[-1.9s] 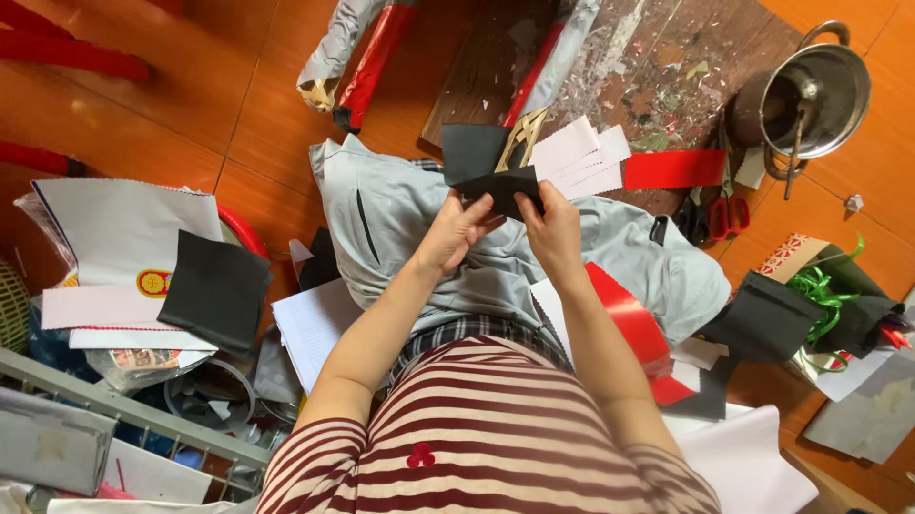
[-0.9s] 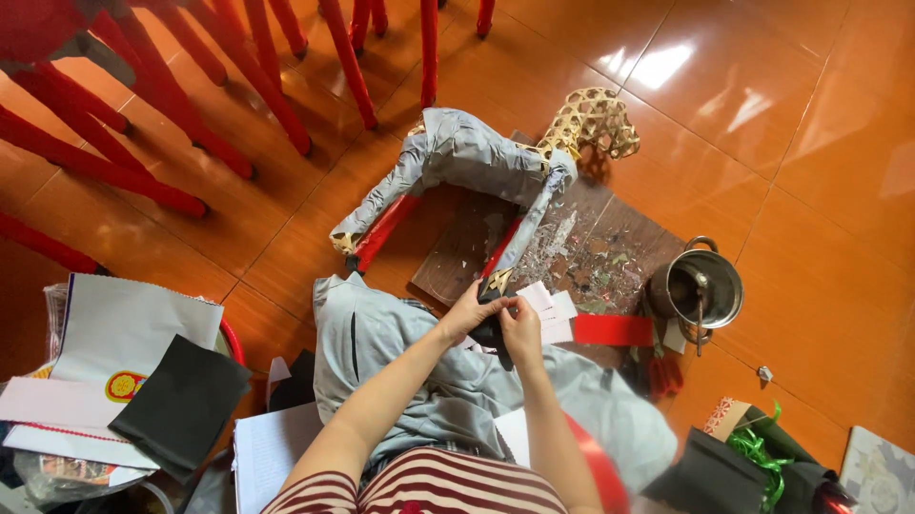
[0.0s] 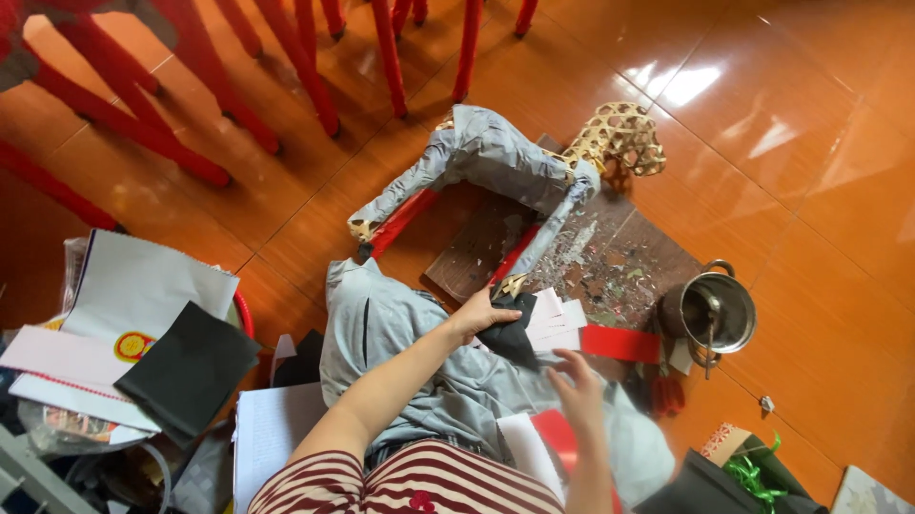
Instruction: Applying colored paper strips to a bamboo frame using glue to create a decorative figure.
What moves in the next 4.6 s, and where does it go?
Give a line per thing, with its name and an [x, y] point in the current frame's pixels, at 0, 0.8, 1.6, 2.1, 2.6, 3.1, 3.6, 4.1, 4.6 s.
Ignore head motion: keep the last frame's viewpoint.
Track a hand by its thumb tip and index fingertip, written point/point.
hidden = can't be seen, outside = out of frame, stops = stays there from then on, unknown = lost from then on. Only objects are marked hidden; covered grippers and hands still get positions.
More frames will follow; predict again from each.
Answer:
small black paper piece: [508, 326] [514, 322] [511, 308] [510, 317] [508, 318] [501, 318] [497, 318] [480, 311] [481, 311]
long red paper strip: [560, 440] [560, 440] [560, 440] [560, 440] [560, 440] [541, 426] [624, 378] [725, 363] [693, 415]
left hand: [520, 315]/[517, 291] [524, 312]/[516, 293] [522, 318]/[516, 289] [529, 312]/[532, 313] [529, 315]/[523, 317] [521, 315]/[513, 317] [517, 315]/[510, 318] [499, 313]/[493, 315] [502, 310]/[503, 307]
right hand: [549, 370]/[555, 351] [514, 325]/[515, 321] [523, 322]/[528, 308] [530, 308]/[538, 293] [554, 356]/[553, 332] [531, 441]/[552, 398] [621, 369]/[624, 373] [759, 324]/[760, 324] [714, 280]/[711, 289]

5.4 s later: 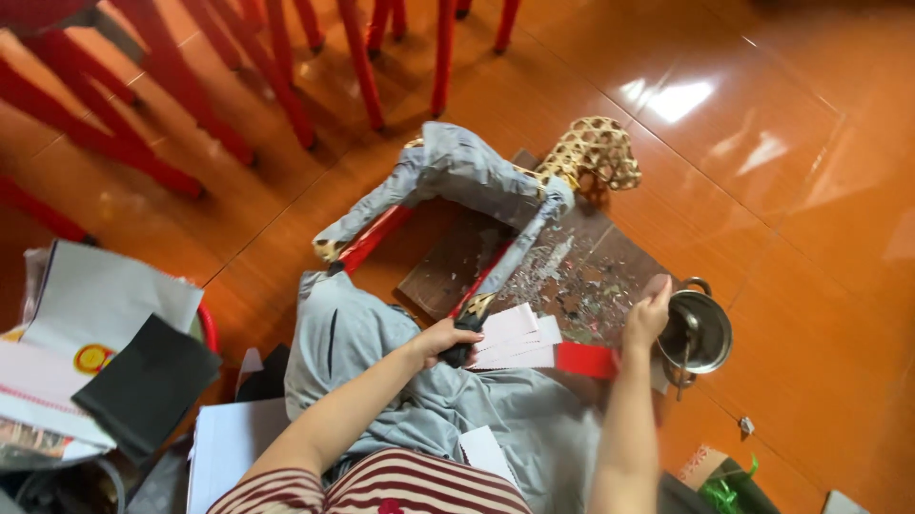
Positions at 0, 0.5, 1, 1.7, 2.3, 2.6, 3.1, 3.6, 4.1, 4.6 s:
paper-covered bamboo horse frame: [482, 174] [499, 177] [500, 177] [506, 185] [474, 213] [474, 213] [480, 207] [510, 177] [485, 176] [479, 174]
long red paper strip: [643, 371] [542, 392] [530, 378] [542, 370] [558, 347] [568, 352] [567, 359] [558, 376] [559, 363] [481, 302]
left hand: [481, 336]/[479, 334] [492, 309]/[502, 318] [462, 302]/[474, 313] [475, 316]/[474, 321] [469, 307]/[472, 312] [475, 310]/[472, 301] [507, 334]/[496, 305] [500, 344]/[492, 300] [494, 321]/[495, 297] [467, 286]/[449, 241]
right hand: [655, 293]/[670, 273] [476, 335]/[473, 313] [457, 339]/[466, 310] [520, 349]/[511, 346] [524, 330]/[523, 323] [521, 333]/[520, 328] [519, 336]/[524, 335] [503, 320]/[495, 315] [498, 307]/[488, 306] [498, 297]/[482, 298]

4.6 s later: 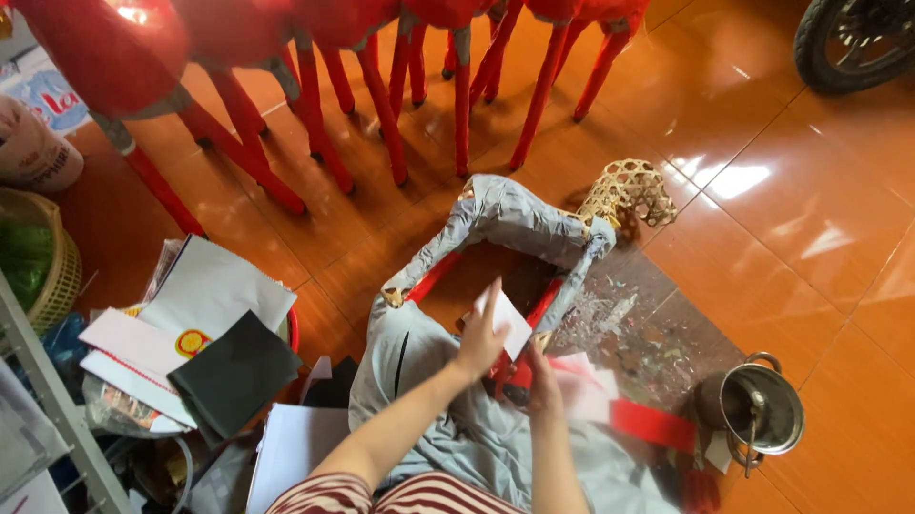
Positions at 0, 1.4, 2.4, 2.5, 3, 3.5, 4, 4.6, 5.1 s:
long red paper strip: [522, 343] [598, 384] [566, 382] [525, 344] [562, 310] [553, 337] [563, 364] [516, 331] [548, 326]
left hand: [508, 326]/[496, 281] [533, 365]/[513, 319] [531, 366]/[510, 309] [520, 336]/[498, 285] [578, 337]/[614, 313] [536, 343]/[529, 317] [527, 355]/[518, 324] [522, 287]/[511, 248] [559, 314]/[566, 279]
right hand: [536, 343]/[520, 342] [659, 403]/[646, 391] [535, 328]/[522, 325] [536, 328]/[526, 326] [536, 345]/[548, 328] [595, 348]/[589, 337] [555, 361]/[544, 352] [532, 322]/[515, 316] [549, 334]/[541, 337]

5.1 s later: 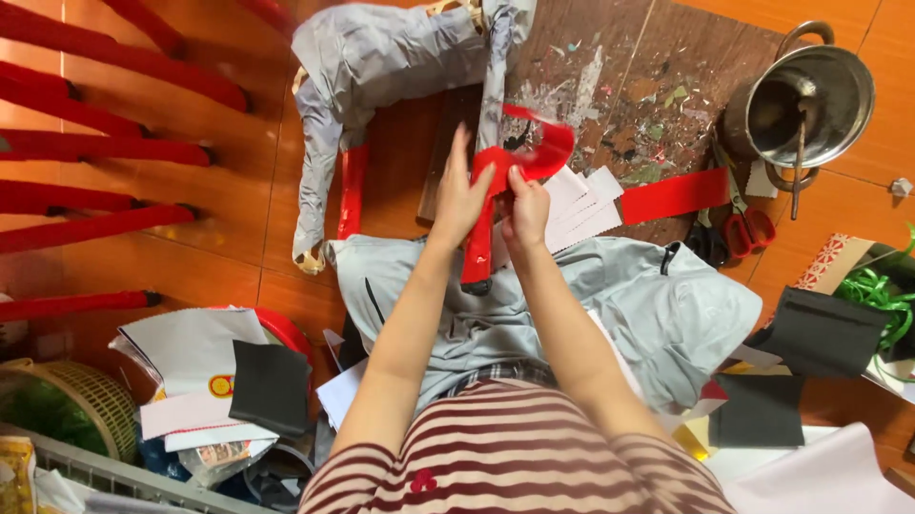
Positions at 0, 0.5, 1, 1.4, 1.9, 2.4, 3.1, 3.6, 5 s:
paper-covered bamboo horse frame: [400, 50] [394, 45] [394, 38] [393, 45] [392, 45] [378, 58] [389, 71] [397, 62] [380, 61]
long red paper strip: [497, 171] [501, 175] [480, 191] [485, 161] [477, 211] [471, 190] [470, 186] [483, 187] [479, 183]
wooden glue brush: [799, 154] [799, 154] [799, 154] [799, 154] [799, 154] [799, 154] [772, 124] [530, 138] [775, 140]
left hand: [491, 159]/[461, 123] [499, 186]/[480, 144] [463, 127]/[403, 75] [507, 109]/[463, 45] [493, 142]/[481, 114] [461, 102]/[415, 57] [467, 85]/[474, 68] [478, 101]/[477, 69] [475, 89]/[481, 77]
right hand: [515, 166]/[509, 176] [483, 146]/[490, 138] [483, 113]/[473, 120] [509, 125]/[499, 130] [482, 103]/[479, 110] [489, 98]/[492, 87] [769, 176]/[772, 153] [562, 171]/[558, 154] [504, 113]/[505, 103]

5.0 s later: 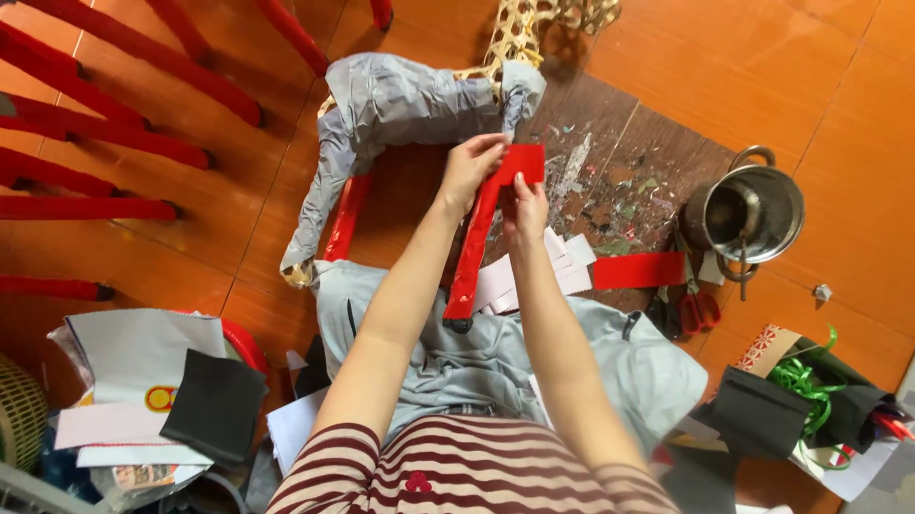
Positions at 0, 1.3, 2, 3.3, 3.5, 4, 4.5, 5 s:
paper-covered bamboo horse frame: [422, 104] [432, 127] [568, 91] [586, 49] stops
small black paper piece: [457, 324] [475, 339] [692, 256] [716, 243] stops
long red paper strip: [480, 228] [491, 249] [677, 156] [696, 155] stops
black paper sheet: [755, 413] [755, 413] [755, 413] [793, 375] [794, 386] [794, 387] [792, 366] [792, 374]
left hand: [501, 146]/[507, 137] [291, 288]/[299, 267] [467, 236]/[467, 215] [488, 378]/[494, 384] [493, 341]/[501, 343] [499, 333]/[507, 325] [488, 318]/[497, 308] [483, 315]/[491, 305]
right hand: [520, 172]/[523, 163] [496, 282]/[478, 278] [717, 250]/[691, 242] [749, 345]/[744, 343] [752, 371]/[753, 377] [774, 349]/[765, 361] [772, 371]/[776, 371] [781, 367]/[774, 372]

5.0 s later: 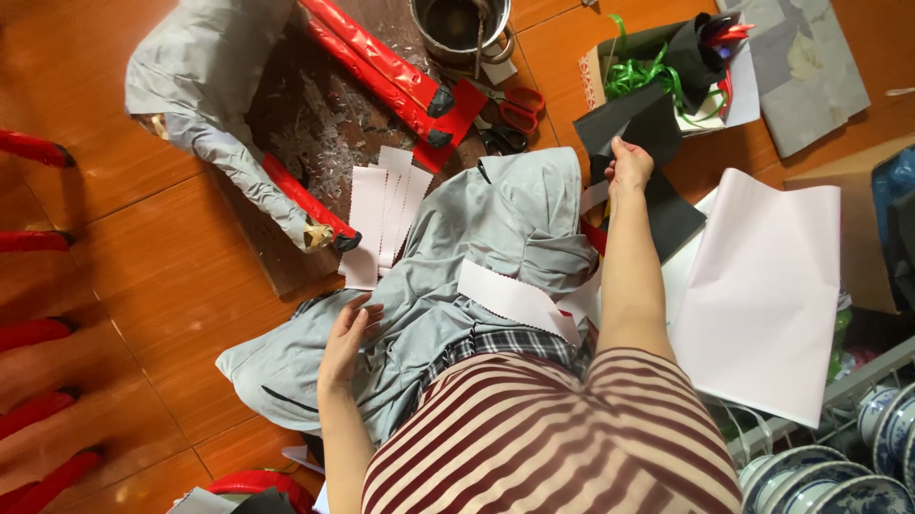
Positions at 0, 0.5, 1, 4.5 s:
black paper sheet: [629, 131] [621, 150] [308, 313] [584, 122]
left hand: [365, 309]/[370, 294] [373, 302]/[379, 286] [342, 280]/[350, 265] [174, 403]/[181, 424]
right hand: [616, 134]/[616, 142] [603, 122]/[609, 131] [351, 393]/[326, 384] [637, 55]/[636, 51]

